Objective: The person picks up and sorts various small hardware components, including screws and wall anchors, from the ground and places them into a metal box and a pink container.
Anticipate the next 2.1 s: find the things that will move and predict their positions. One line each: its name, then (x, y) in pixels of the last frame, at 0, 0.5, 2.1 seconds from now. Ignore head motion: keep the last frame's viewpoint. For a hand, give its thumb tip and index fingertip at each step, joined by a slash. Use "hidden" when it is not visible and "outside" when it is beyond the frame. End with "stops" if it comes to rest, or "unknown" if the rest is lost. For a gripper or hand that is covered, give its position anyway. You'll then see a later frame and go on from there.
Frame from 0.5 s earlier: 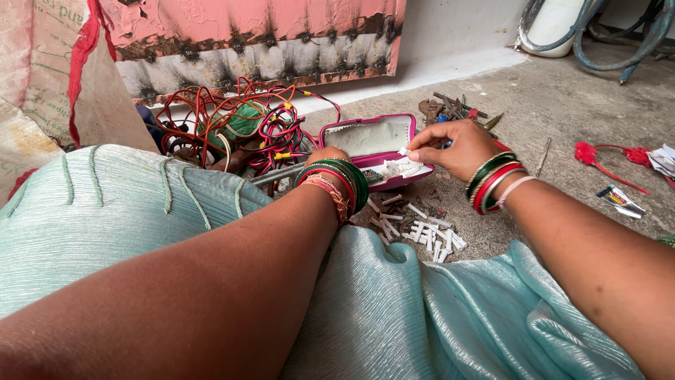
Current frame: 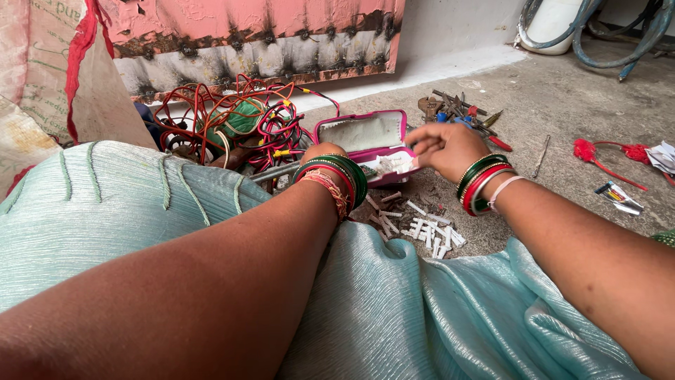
pink hinged case: (366, 151) (339, 135) (349, 149)
left hand: (345, 184)/(330, 178) (287, 147)/(305, 148) (334, 176)/(318, 182)
right hand: (414, 163)/(407, 149) (418, 173)/(413, 163) (407, 183)/(405, 167)

